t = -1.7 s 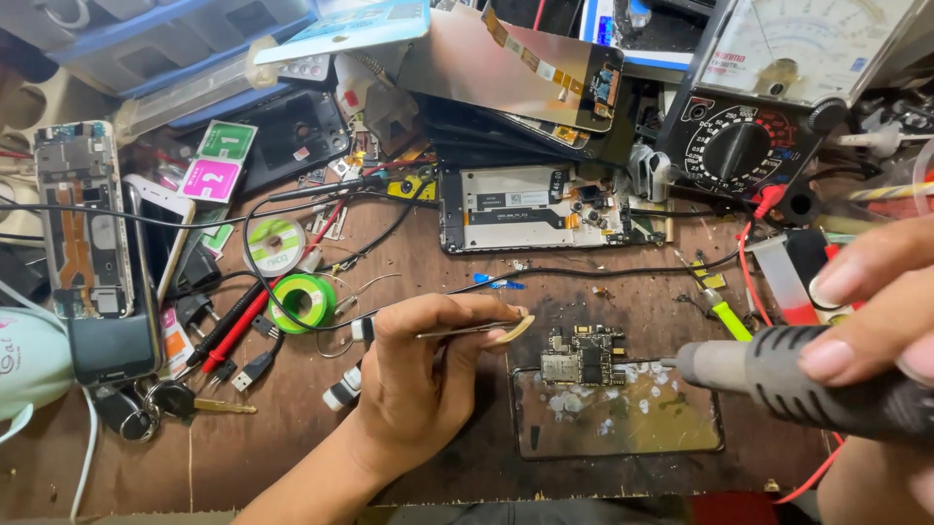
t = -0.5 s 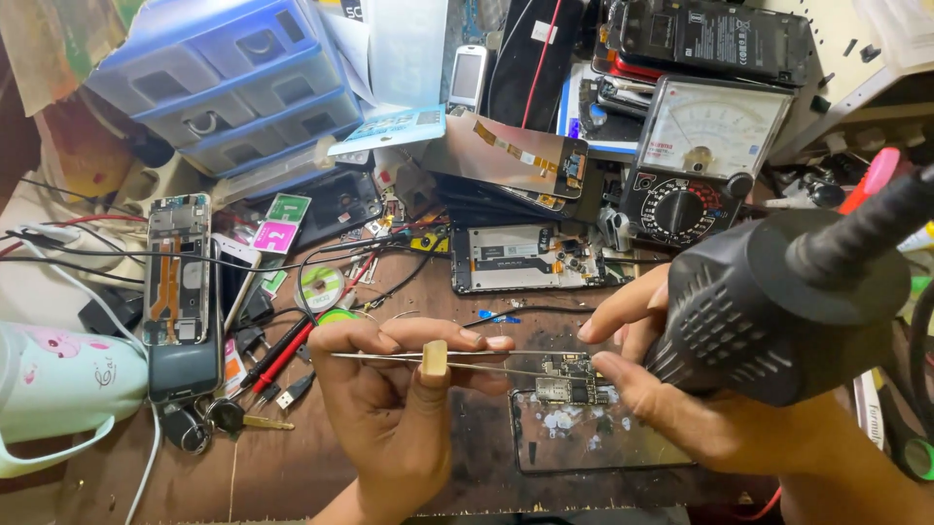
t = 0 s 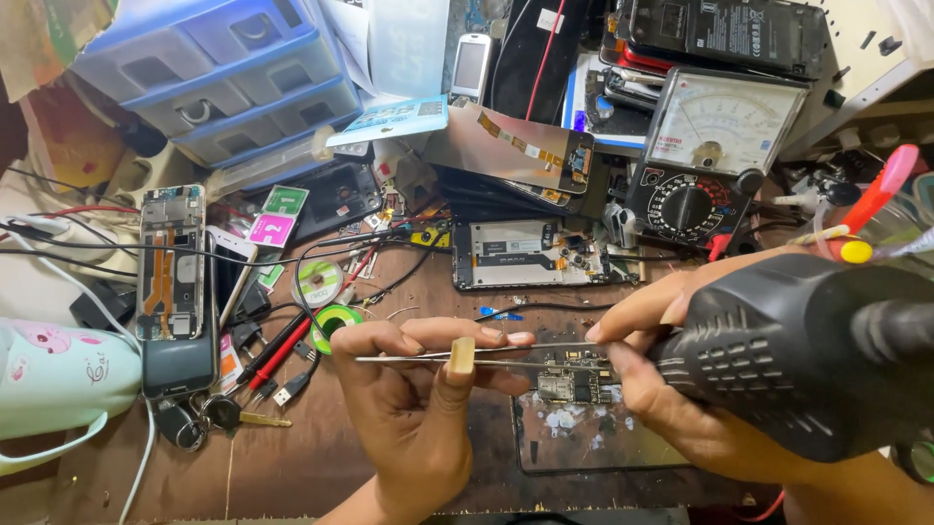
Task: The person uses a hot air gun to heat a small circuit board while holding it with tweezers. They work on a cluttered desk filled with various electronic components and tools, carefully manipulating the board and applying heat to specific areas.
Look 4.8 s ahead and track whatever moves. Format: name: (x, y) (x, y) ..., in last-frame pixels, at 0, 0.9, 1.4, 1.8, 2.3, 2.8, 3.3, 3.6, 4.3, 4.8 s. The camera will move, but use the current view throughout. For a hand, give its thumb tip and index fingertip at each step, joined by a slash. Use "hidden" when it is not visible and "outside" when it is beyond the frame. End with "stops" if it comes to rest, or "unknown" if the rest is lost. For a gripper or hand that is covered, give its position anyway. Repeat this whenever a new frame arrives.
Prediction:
black hot air gun: (795, 357) (755, 316) (771, 265) (757, 279) (773, 264) (748, 281) (809, 345) (803, 336) (757, 333) (749, 321)
metal tweezers: (467, 357) (461, 365) (465, 355) (480, 372) (463, 357) (473, 368) (448, 343) (484, 333) (488, 341) (490, 341)
left hand: (450, 358)/(403, 357) (446, 368)/(396, 374) (445, 357)/(402, 362) (467, 373)/(418, 380) (445, 362)/(402, 367) (460, 369)/(410, 377) (442, 345)/(425, 337) (480, 333)/(490, 320) (491, 343)/(487, 333) (479, 343)/(478, 336)
right hand: (606, 344)/(602, 344) (588, 352)/(581, 323) (612, 332)/(602, 318) (605, 336)/(593, 325) (622, 321)/(622, 325) (602, 344)/(590, 335) (878, 426)/(802, 325) (882, 383)/(813, 300) (835, 430)/(763, 347) (813, 383)/(729, 315)

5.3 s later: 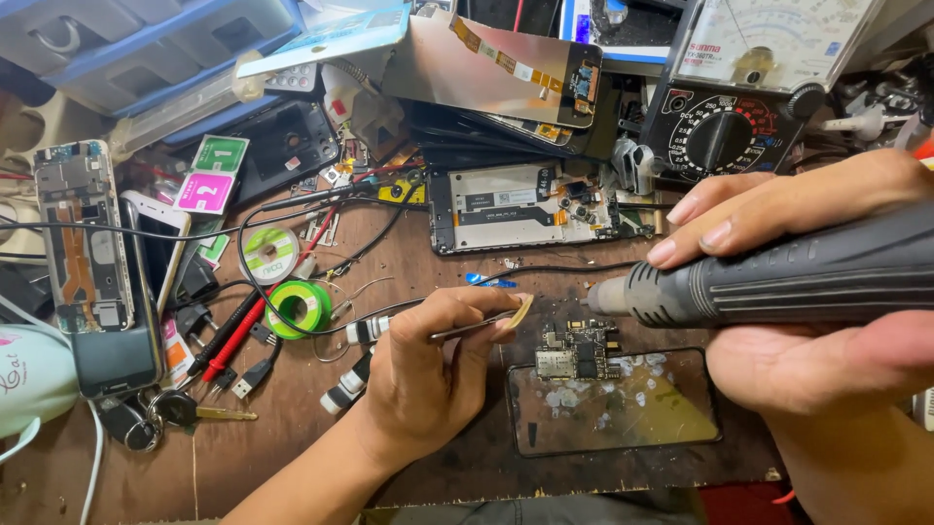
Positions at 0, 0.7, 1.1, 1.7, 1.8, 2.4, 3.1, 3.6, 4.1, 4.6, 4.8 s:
black hot air gun: (803, 281) (789, 255) (814, 280) (827, 278) (827, 277) (823, 277) (823, 301) (819, 313) (806, 311) (794, 311) (789, 309)
metal tweezers: (479, 324) (481, 322) (483, 320) (488, 321) (487, 321) (489, 324) (483, 365) (495, 369) (498, 360) stops
left hand: (491, 329)/(463, 320) (501, 328)/(469, 317) (503, 327)/(472, 315) (509, 327)/(475, 315) (509, 326)/(475, 315) (507, 329)/(476, 318) (491, 369)/(467, 358) (506, 375)/(477, 359) (510, 367)/(483, 353) stops
right hand: (929, 353)/(730, 253) (907, 297)/(743, 202) (832, 267)/(788, 245) (918, 327)/(817, 251) (844, 300)/(812, 301) (864, 318)/(818, 230) (769, 348)/(812, 240) outside/(766, 275) outside/(810, 213) (931, 391)/(839, 172) (910, 383)/(791, 197)

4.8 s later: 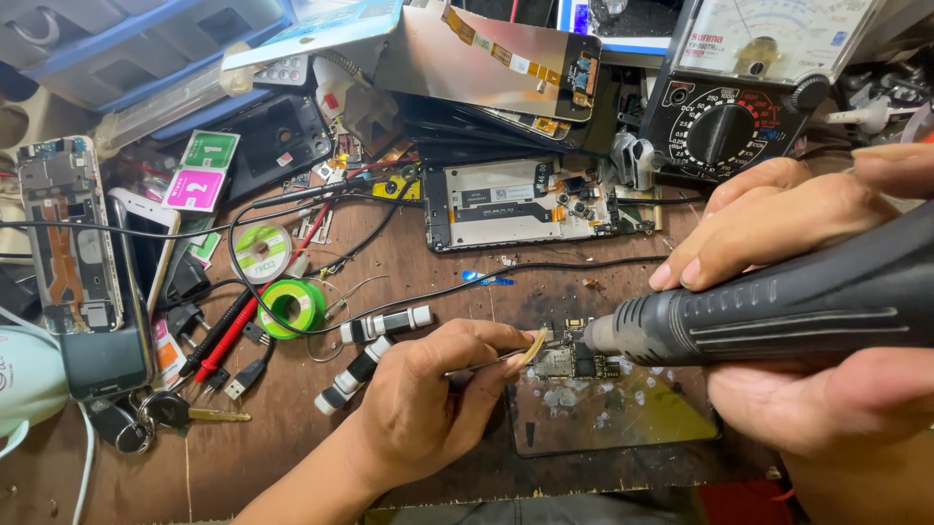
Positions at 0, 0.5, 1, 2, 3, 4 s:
right hand: (933, 393)/(801, 193) (919, 393)/(778, 211) (918, 401)/(813, 191) (912, 409)/(810, 188) (914, 410)/(802, 190) (924, 415)/(814, 191)

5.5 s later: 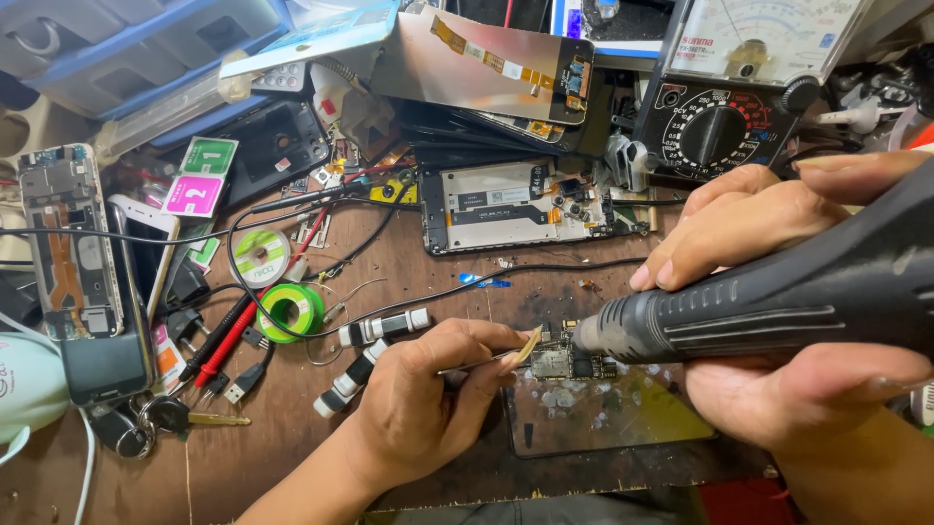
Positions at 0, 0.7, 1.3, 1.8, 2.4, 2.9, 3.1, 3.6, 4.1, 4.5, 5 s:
black hot air gun: (788, 302) (787, 298) (785, 301) (793, 301) (857, 314) (919, 317) (899, 310) (824, 308) (805, 308) (806, 308) (814, 305)
metal tweezers: (492, 360) (492, 360) (493, 360) (470, 358) (436, 380) (454, 386) (464, 383) (471, 383) (473, 382) (474, 382) (454, 366)
left hand: (496, 366)/(475, 352) (497, 368)/(477, 351) (501, 368)/(477, 351) (486, 361)/(459, 351) (466, 375)/(429, 381) (475, 381)/(443, 386) (483, 386)/(450, 385) (493, 385)/(461, 380) (492, 384)/(460, 379) (493, 382)/(462, 377) (471, 371)/(440, 363)
right hand: (900, 400)/(807, 183) (900, 391)/(808, 180) (898, 396)/(805, 181) (924, 382)/(785, 222) outside/(806, 267) outside/(820, 273) outside/(806, 272) (792, 373)/(783, 260) (924, 418)/(788, 253) (857, 379)/(785, 254) (761, 345)/(786, 253)

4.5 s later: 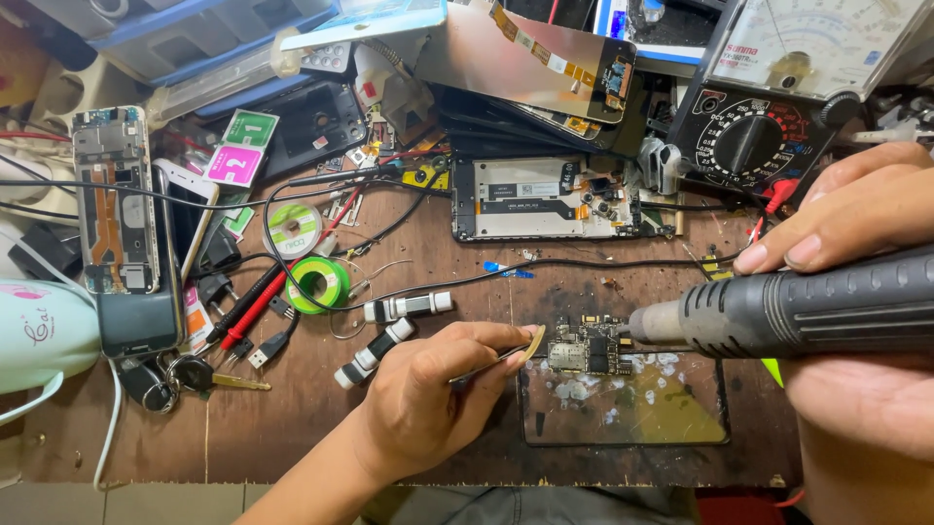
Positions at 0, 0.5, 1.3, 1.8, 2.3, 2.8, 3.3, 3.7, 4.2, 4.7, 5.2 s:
black hot air gun: (832, 312) (839, 311) (860, 284) (862, 278) (865, 276) (875, 278) (868, 280) (876, 276) (874, 278) stops
metal tweezers: (495, 363) (477, 346) (505, 333) stops
left hand: (512, 366)/(485, 356) (492, 352)/(464, 341) (514, 334)/(500, 326) (509, 335)/(493, 322) (514, 338)/(494, 324) (512, 338)/(491, 322) (513, 337)/(492, 323) (510, 338)/(493, 325) (512, 339)/(494, 325) (512, 338)/(496, 324) (520, 338)/(498, 320)
right hand: (880, 380)/(813, 261) (782, 347)/(815, 258) outside/(883, 175) outside/(836, 193) (931, 366)/(738, 252) outside/(834, 196) outside/(782, 219) outside/(833, 188) outside/(803, 201) outside/(848, 192) outside/(822, 203)

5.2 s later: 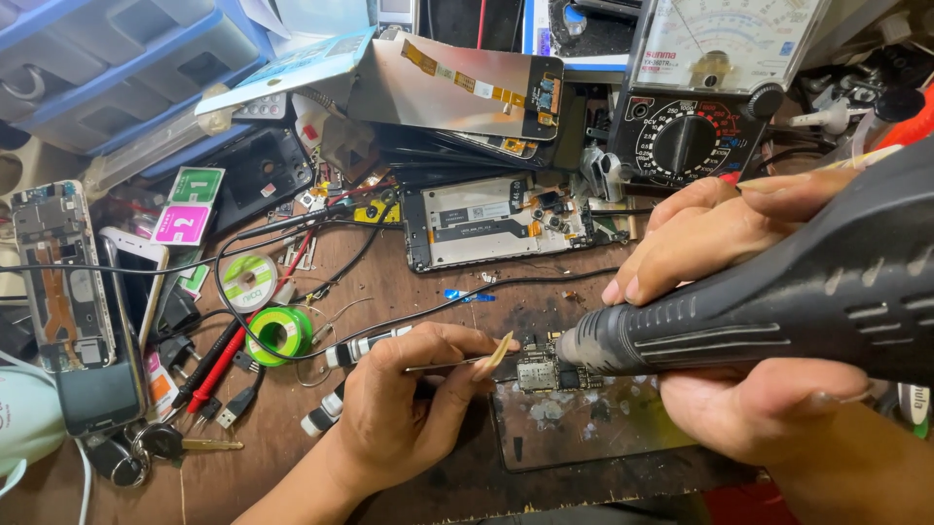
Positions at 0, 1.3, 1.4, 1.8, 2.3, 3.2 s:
black hot air gun: (776, 298) (772, 302) (765, 313) (744, 320) (730, 324) (733, 322)
metal tweezers: (464, 363) (419, 388) (431, 382) (448, 379) (449, 380) (454, 386)
left hand: (476, 369)/(449, 355) (445, 383)/(411, 382) (448, 381)/(417, 377) (457, 381)/(433, 369) (458, 384)/(432, 373) (467, 385)/(440, 380)
right hand: (840, 411)/(731, 213) (870, 399)/(772, 189) (878, 414)/(779, 195) (855, 417)/(741, 237) (831, 415)/(696, 279) (838, 410)/(740, 223)

